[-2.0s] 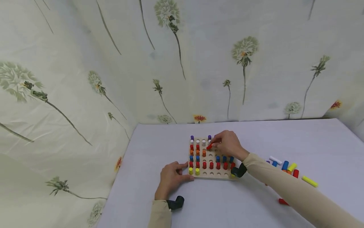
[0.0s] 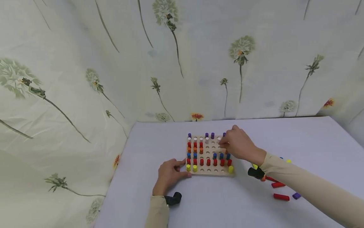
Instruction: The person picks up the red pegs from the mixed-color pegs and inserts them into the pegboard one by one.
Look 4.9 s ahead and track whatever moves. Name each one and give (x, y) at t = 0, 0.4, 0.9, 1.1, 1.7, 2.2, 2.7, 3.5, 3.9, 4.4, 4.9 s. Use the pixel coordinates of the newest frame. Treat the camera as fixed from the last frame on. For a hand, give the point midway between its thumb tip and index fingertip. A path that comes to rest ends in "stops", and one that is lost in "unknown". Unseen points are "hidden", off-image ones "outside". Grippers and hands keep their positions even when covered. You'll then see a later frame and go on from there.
red peg: (271, 179) (271, 179) (269, 178) (269, 178) (270, 171) (264, 162) (248, 149) (220, 142) (210, 145) (209, 146) (207, 145)
right hand: (226, 146) (254, 160) (273, 176) (272, 177) (273, 172) (266, 162) (252, 148) (226, 140) (217, 141) (215, 143) (212, 143)

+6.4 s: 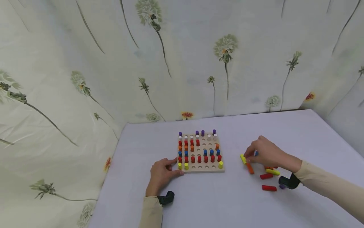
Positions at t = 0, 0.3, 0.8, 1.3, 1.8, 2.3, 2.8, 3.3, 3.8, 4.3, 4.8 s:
red peg: (266, 176) (266, 176) (267, 178) (263, 175) (244, 154) (232, 145) (220, 141) (210, 139) (205, 142) stops
right hand: (249, 159) (266, 172) (265, 180) (263, 174) (248, 155) (237, 142) (228, 137) (216, 135) (212, 138) (210, 139) (208, 141)

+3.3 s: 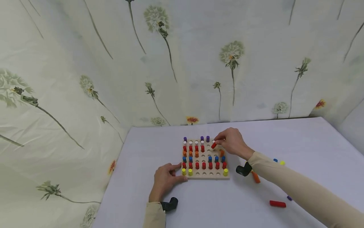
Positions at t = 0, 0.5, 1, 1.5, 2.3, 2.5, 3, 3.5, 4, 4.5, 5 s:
red peg: (215, 144) (210, 148) stops
red peg: (284, 171) (284, 171) (284, 171) (284, 171) (284, 171) (284, 171) (284, 171) (287, 171) (288, 172) (282, 170) (257, 154)
right hand: (221, 141) (217, 143) (215, 144) (213, 147) (224, 146) (247, 148) (291, 164) (288, 170) (287, 172) (285, 166) (262, 151)

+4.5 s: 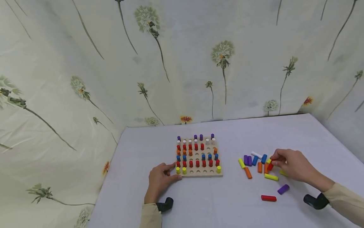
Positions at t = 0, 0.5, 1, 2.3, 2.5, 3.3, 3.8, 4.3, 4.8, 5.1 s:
red peg: (271, 165) (247, 151) (224, 142) (209, 146) stops
red peg: (268, 198) (268, 198) (268, 198) (268, 198) (268, 198) (268, 198) (268, 198) (268, 198) (265, 192) (261, 171)
right hand: (275, 162) (253, 148) (230, 138) (214, 143) (214, 144) (213, 144) (240, 153) (264, 190) (267, 191) (262, 171)

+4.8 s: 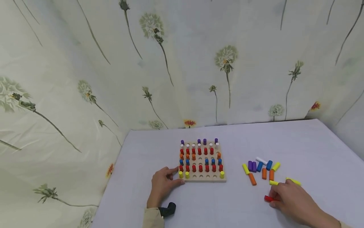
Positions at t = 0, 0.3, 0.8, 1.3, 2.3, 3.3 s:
red peg: (270, 199) (265, 177) (241, 151) (223, 148) (217, 150) (217, 149)
right hand: (272, 198) (266, 177) (246, 149) (231, 144) (223, 149) (224, 148)

